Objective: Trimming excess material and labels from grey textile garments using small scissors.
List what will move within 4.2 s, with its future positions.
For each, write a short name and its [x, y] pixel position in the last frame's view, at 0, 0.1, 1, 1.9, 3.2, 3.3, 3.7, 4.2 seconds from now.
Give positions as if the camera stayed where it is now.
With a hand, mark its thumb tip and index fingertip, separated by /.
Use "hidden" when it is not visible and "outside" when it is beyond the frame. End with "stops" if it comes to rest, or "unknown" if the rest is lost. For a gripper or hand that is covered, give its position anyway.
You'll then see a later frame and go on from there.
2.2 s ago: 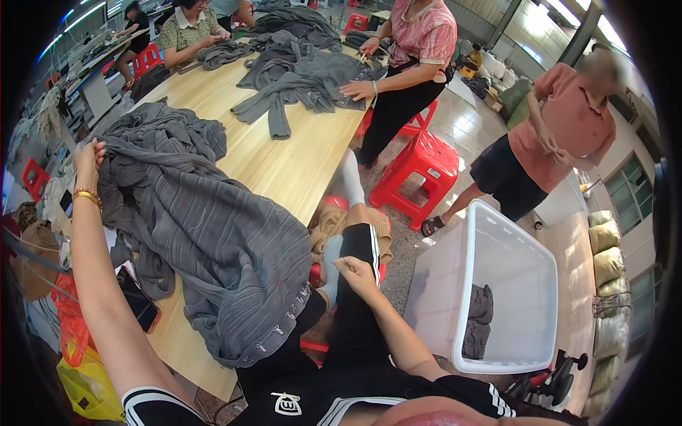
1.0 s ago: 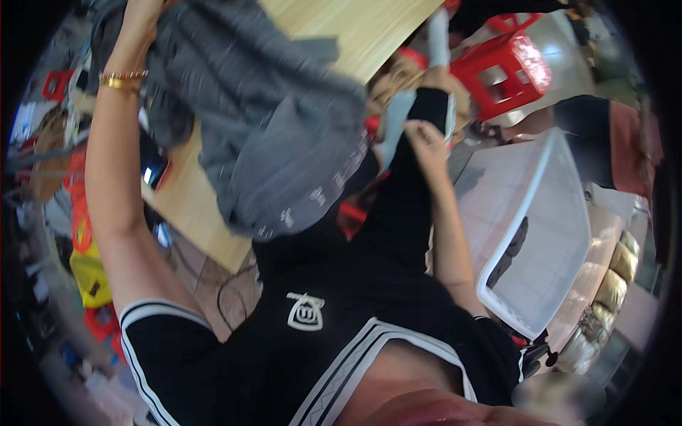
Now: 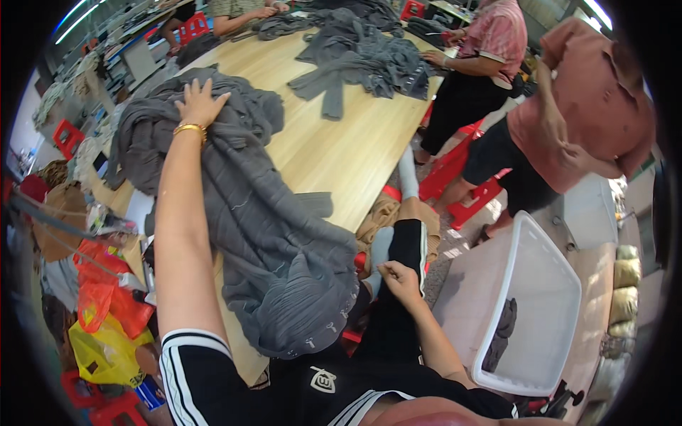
grey ribbed garment with metal hooks: [272, 245] [276, 246] [275, 246] [310, 305] stops
small black thread snips: [382, 267] [379, 269] [379, 273] [372, 303] [352, 316] [347, 318] [350, 315] [353, 315]
left hand: [226, 96]/[207, 79] [230, 101]/[209, 87] [213, 128]/[198, 111] [301, 336]/[298, 328] [310, 330]/[312, 325] [311, 330]/[312, 325] [307, 339]/[302, 328] [312, 329]/[310, 326]
right hand: [380, 271]/[380, 268] [379, 272]/[378, 266] [378, 274]/[378, 269] [372, 303]/[365, 294] [348, 323]/[343, 301] stops

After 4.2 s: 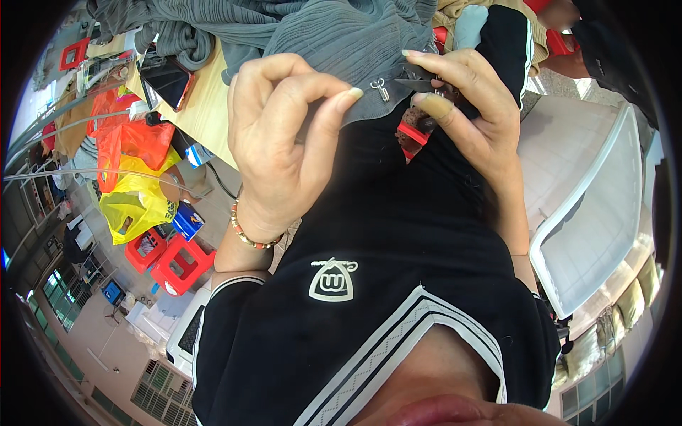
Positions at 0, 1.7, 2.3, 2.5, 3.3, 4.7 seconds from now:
grey ribbed garment with metal hooks: [336, 45] [346, 77] [329, 75] [328, 70] [308, 53] [349, 33]
small black thread snips: [426, 85] [443, 51] [406, 52] [392, 53] [369, 100] [412, 98]
left hand: [345, 96]/[339, 89] [278, 61]/[268, 45] [232, 33]/[230, 29] [236, 42]/[233, 39] [315, 106]/[308, 93] [355, 92]/[354, 81]
right hand: [419, 101]/[411, 58] [435, 72]/[431, 31] [374, 22]/outside [387, 56]/[373, 4] [393, 113]/[359, 69] [412, 115]/[403, 69]

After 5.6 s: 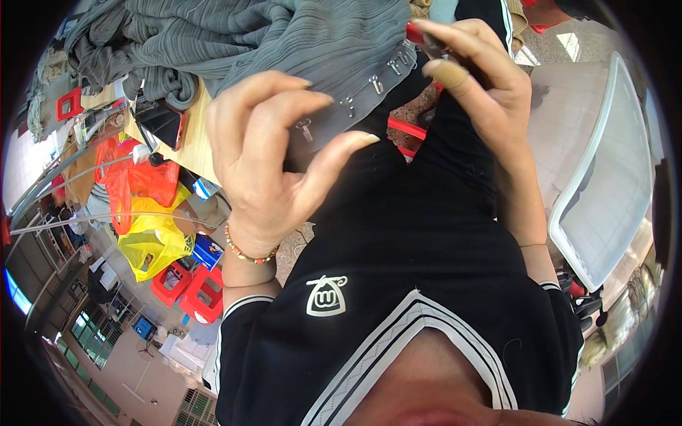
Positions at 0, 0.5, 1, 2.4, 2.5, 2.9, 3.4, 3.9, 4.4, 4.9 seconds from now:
grey ribbed garment with metal hooks: [314, 45] [304, 67] [273, 42] stops
small black thread snips: [435, 49] [454, 46] [400, 86] [442, 83] [445, 83] hidden hidden hidden hidden hidden
white pen with blue band: hidden hidden hidden [210, 6] [210, 6] outside [117, 65] [170, 238] [182, 211] [187, 217]
left hand: [347, 130]/[314, 105] [252, 139]/[238, 137] [276, 135]/[259, 113] [299, 77]/[291, 50] [303, 54]/[281, 14] [189, 15]/outside [89, 113]/[104, 87] [155, 243]/[156, 236] [184, 212]/[182, 215] [178, 222]/[177, 224]
right hand: [446, 60]/[432, 18] [457, 54]/[453, 18] [393, 109]/[379, 59] [440, 103]/[434, 75] [452, 97]/[447, 73] [453, 82]/[448, 63] [463, 62]/[456, 43] [470, 44]/[463, 28] [471, 50]/[467, 36] [470, 53]/[466, 37]

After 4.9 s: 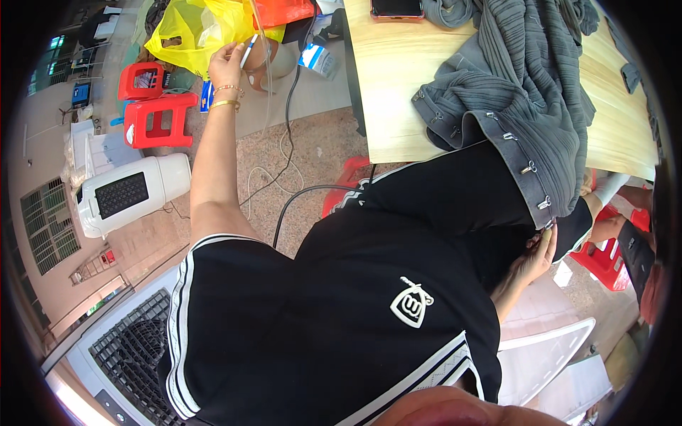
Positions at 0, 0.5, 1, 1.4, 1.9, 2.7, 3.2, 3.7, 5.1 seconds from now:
grey ribbed garment with metal hooks: [517, 98] [517, 98] [517, 98] [513, 124] [509, 133] [518, 151] [525, 149] [551, 161] [551, 161]
small black thread snips: hidden [544, 234] [553, 239] [557, 236] [544, 228] [537, 216] [554, 223] [554, 230] [577, 238]
left hand: [241, 45]/[236, 45] outside [521, 200]/[553, 197] [533, 191]/[545, 192] [520, 189]/[558, 166] [525, 190]/[559, 167] [512, 147]/[520, 134] [519, 179]/[543, 152] [509, 260]/[527, 230]
right hand: [548, 232]/[554, 223] [555, 233]/[561, 221] [540, 237]/[566, 223] [542, 234]/[569, 220] [529, 224]/[557, 210] [525, 220]/[552, 210] [538, 222]/[561, 211] [538, 228]/[568, 212] [564, 238]/[586, 222]

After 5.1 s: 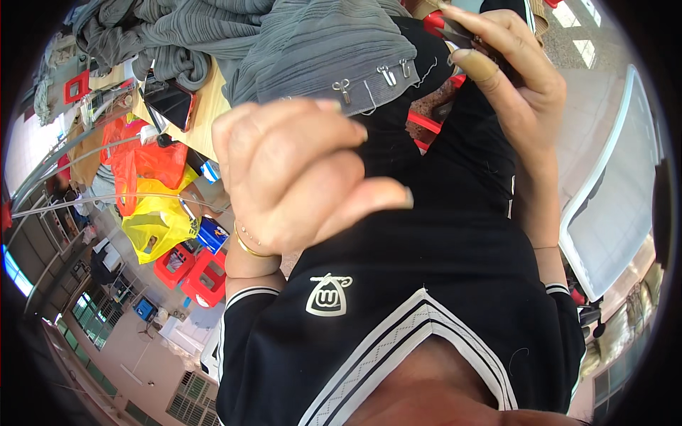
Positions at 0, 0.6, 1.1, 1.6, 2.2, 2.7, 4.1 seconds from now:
grey ribbed garment with metal hooks: [314, 51] [328, 26] outside [316, 43] [317, 47] [314, 51] [329, 58]
small black thread snips: [465, 40] [425, 76] [463, 75] [443, 71] [414, 85] [404, 93] [442, 75]
left hand: [390, 187]/[351, 153] [360, 86]/[363, 78] [393, 98]/[393, 95] [336, 96]/[331, 88] [352, 107]/[339, 97] [358, 106]/[349, 99] [343, 140]/[361, 136]
right hand: [454, 62]/[441, 13] [425, 96]/[412, 52] [447, 90]/[444, 44] [437, 92]/[428, 48] [422, 108]/[401, 55] [410, 106]/[384, 69] [440, 92]/[429, 56]

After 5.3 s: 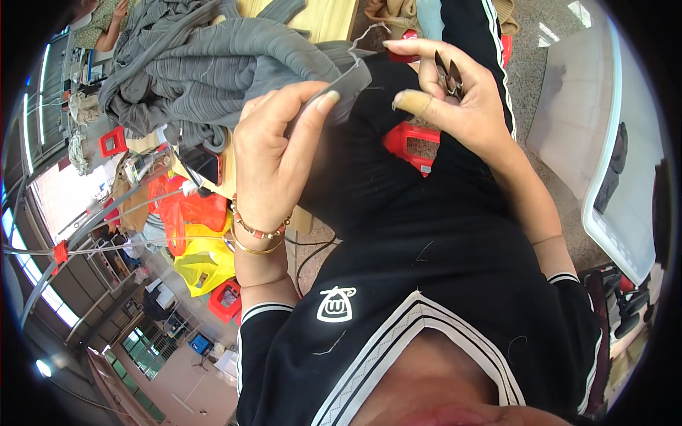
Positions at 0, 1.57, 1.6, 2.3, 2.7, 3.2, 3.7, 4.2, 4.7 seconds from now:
grey ribbed garment with metal hooks: [272, 59] [257, 61] [258, 60] [250, 59] [245, 61] [229, 64] [242, 69] [262, 70] [279, 94]
small black thread snips: [449, 78] [382, 70] [383, 70] [365, 74] [378, 52] [350, 30] outside outside hidden
left hand: [327, 103]/[326, 94] [310, 89]/[330, 69] [309, 90]/[330, 70] [307, 94]/[327, 74] [304, 88]/[324, 69] [265, 77]/[287, 57] [246, 71]/[264, 44] [230, 72]/[237, 50] [230, 106]/[243, 75]
right hand: [399, 103]/[391, 51] [380, 94]/[365, 57] [380, 94]/[365, 57] [368, 91]/[352, 58] [378, 52]/[356, 37] [341, 45]/[318, 48] outside outside outside

